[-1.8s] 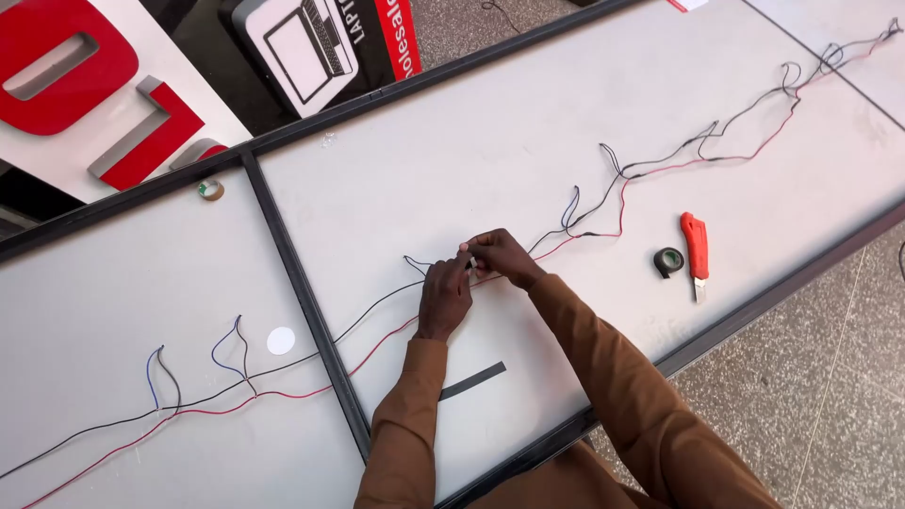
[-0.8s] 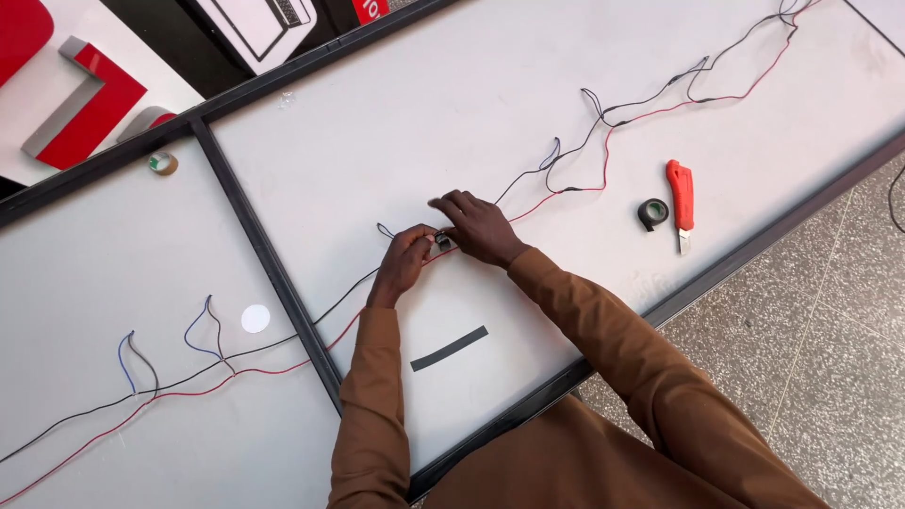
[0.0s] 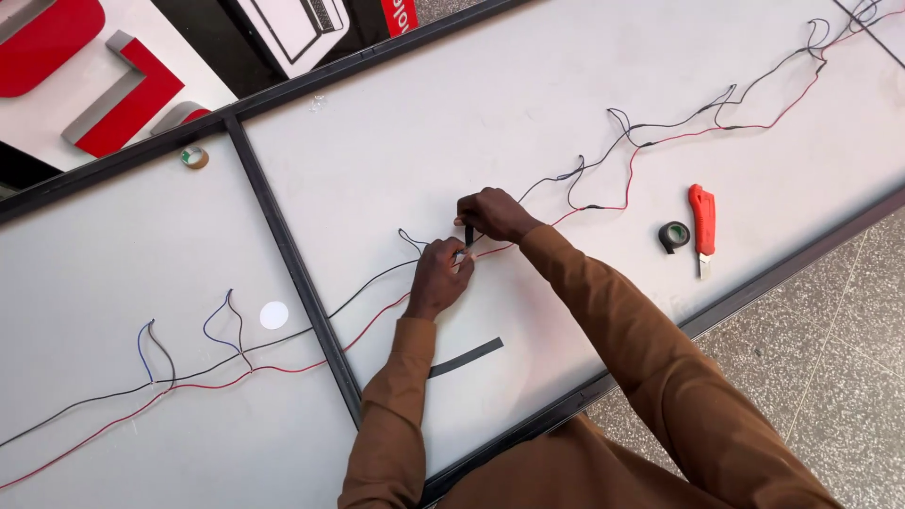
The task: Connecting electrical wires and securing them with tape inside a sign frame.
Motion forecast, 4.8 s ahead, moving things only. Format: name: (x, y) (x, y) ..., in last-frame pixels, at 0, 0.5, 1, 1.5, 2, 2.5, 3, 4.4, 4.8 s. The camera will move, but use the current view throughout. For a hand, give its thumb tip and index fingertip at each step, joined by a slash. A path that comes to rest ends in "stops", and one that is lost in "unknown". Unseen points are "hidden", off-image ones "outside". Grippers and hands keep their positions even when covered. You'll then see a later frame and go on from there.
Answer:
black electrical tape strip: (468, 235) (471, 240) (464, 247) (475, 231) (476, 229) (472, 255) (472, 232) (480, 235) (485, 233)
right hand: (463, 220)/(460, 221) (471, 218)/(471, 181) (463, 246)/(462, 235) (471, 233)/(464, 228) (471, 236)/(468, 220) (467, 241)/(461, 222) (467, 233)/(463, 237) (483, 235)/(475, 238) (481, 234)/(482, 242)

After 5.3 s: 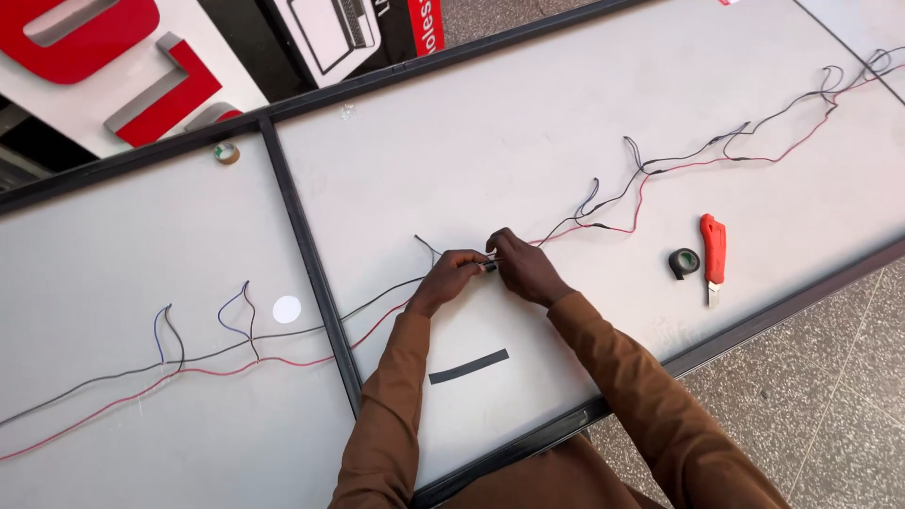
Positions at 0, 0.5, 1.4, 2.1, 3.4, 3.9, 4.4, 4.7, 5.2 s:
right hand: (503, 265)/(492, 252) (491, 242)/(485, 245) (490, 237)/(498, 209) (497, 272)/(488, 268) (502, 261)/(488, 243) (494, 268)/(491, 255) (489, 270)/(486, 278) (500, 267)/(496, 274) (490, 273)/(488, 257)

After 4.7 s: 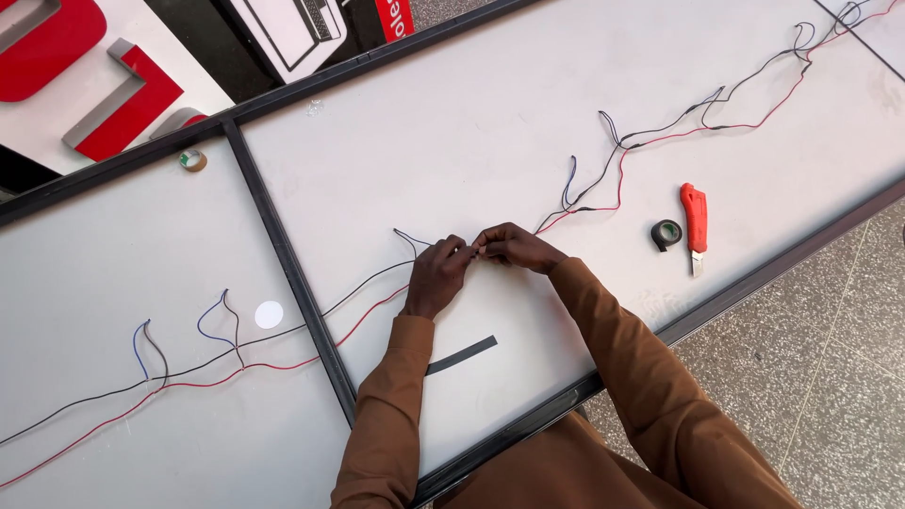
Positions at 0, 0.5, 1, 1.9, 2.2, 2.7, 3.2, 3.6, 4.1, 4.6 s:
black electrical tape strip: (477, 252) (464, 251) (472, 260) (482, 255) (489, 256) (490, 258) (480, 256) (452, 245) stops
red and black wire harness: (474, 252) (461, 251) (465, 256) (466, 254) (469, 255) (472, 257) (469, 251) (447, 250) stops
left hand: (468, 254)/(472, 253) (458, 243)/(459, 253) (453, 260)/(468, 248) (461, 254)/(458, 245) (464, 261)/(465, 259) (472, 260)/(465, 263) (470, 260)/(462, 261) (420, 276)/(417, 271) (445, 337)/(447, 327) (397, 336)/(399, 333)
right hand: (480, 252)/(476, 259) (471, 258)/(468, 242) (471, 257)/(473, 266) (476, 257)/(470, 253) (486, 256)/(478, 247) (478, 257)/(477, 258) (488, 268)/(483, 271) (489, 271)/(479, 267) (496, 325)/(497, 321) (425, 356)/(419, 353)

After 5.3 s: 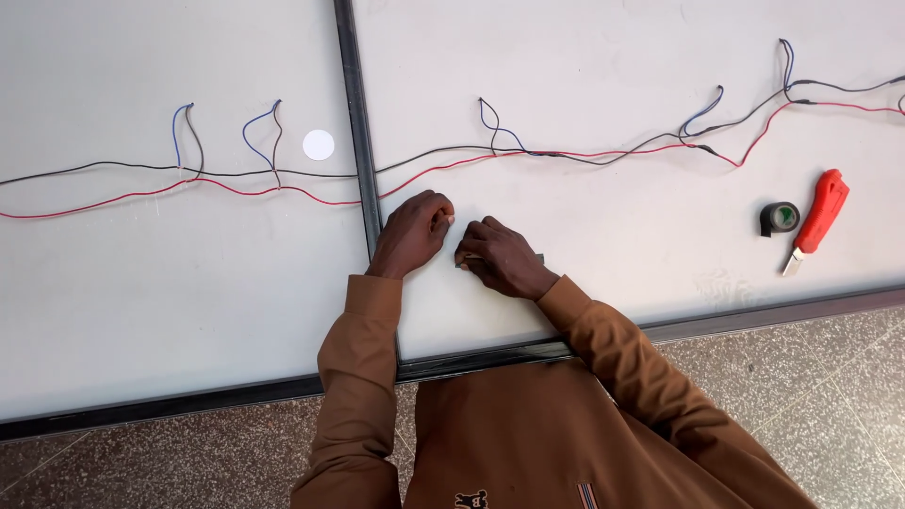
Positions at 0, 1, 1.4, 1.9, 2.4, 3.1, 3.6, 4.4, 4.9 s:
black electrical tape strip: (498, 262) (557, 231) (525, 222) (547, 192) (518, 162) (532, 157) (534, 143) (510, 172) (516, 172)
red and black wire harness: (529, 153) (529, 153) (529, 153) (529, 153) (517, 125) (510, 149) (515, 141) (517, 128) (521, 135)
left hand: (443, 220)/(446, 221) (551, 229)/(564, 221) (526, 213)/(524, 211) (504, 181)/(519, 169) (474, 150)/(502, 136) (498, 182)/(501, 157) (503, 149)/(510, 147) (505, 137)/(516, 125) (504, 139)/(521, 139)
right hand: (461, 266)/(464, 261) (546, 234)/(544, 184) (534, 224)/(521, 205) (551, 197)/(542, 201) (523, 163)/(521, 142) (540, 160)/(540, 162) (538, 147)/(536, 148) (516, 139)/(510, 137) (516, 147)/(505, 161)

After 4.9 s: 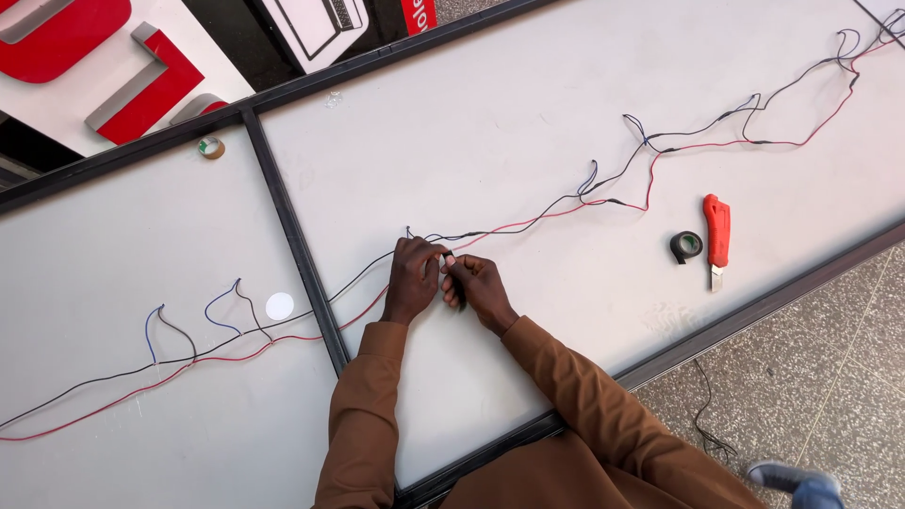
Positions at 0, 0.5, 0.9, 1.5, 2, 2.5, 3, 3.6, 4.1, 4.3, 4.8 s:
black electrical tape strip: (454, 279) (458, 258) (442, 244) (449, 260) (439, 260) (399, 241) (436, 252) (442, 280) (446, 263) (455, 246) (463, 238)
red and black wire harness: (448, 247) (449, 253) (440, 256) (446, 260) (443, 252) (428, 228) (441, 239) (444, 246) (449, 246) (456, 246) (460, 240)
left hand: (435, 256)/(448, 251) (444, 269)/(449, 267) (443, 268)/(439, 268) (439, 269)/(442, 266) (430, 256)/(435, 260) (420, 232)/(427, 235) (438, 244)/(443, 246) (434, 253)/(447, 252) (444, 248)/(452, 256) (447, 248)/(456, 256) (452, 253)/(451, 237)
right hand: (445, 259)/(441, 273) (454, 256)/(464, 273) (449, 244)/(441, 239) (465, 268)/(461, 262) (465, 268)/(455, 264) (440, 290)/(431, 271) (452, 256)/(439, 259) (454, 288)/(450, 273) (447, 266)/(446, 267) (462, 241)/(458, 239) (463, 227)/(461, 237)

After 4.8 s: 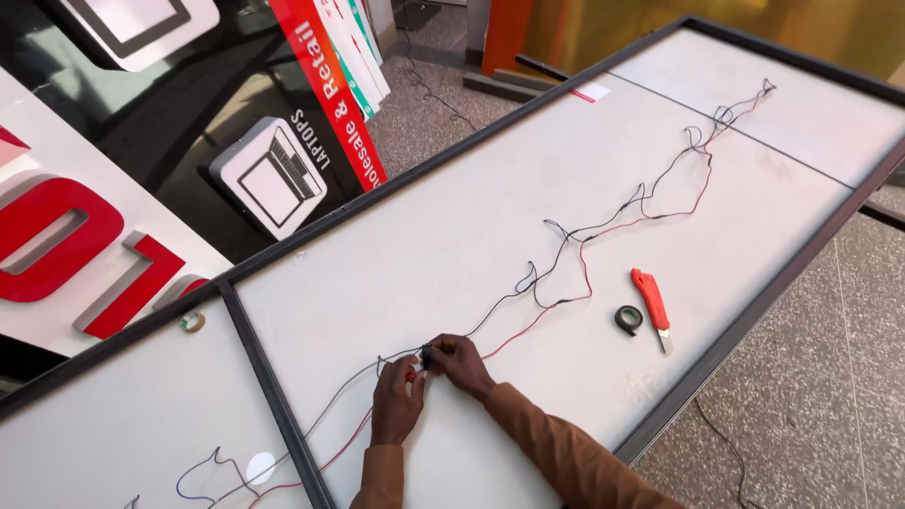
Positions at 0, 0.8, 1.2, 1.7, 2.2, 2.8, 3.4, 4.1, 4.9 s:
black electrical tape strip: (427, 359) (428, 356) (428, 343) (411, 389) (416, 372) (426, 350) (414, 386) (430, 346) (425, 385)
red and black wire harness: (423, 362) (424, 369) (423, 362) (411, 378) (413, 373) (425, 364) (413, 379) (422, 369) (422, 380)
left hand: (421, 375)/(418, 361) (423, 375)/(429, 369) (423, 371)/(429, 367) (405, 380)/(409, 388) (405, 375)/(419, 371) (421, 376)/(425, 369) (408, 387)/(415, 384) (417, 379)/(423, 373) (418, 383)/(425, 383)
right hand: (425, 349)/(426, 358) (422, 346)/(428, 359) (429, 333)/(428, 334) (428, 388)/(410, 352) (429, 369)/(411, 368) (422, 349)/(418, 352) (435, 381)/(406, 348) (424, 355)/(428, 367) (441, 383)/(435, 363)

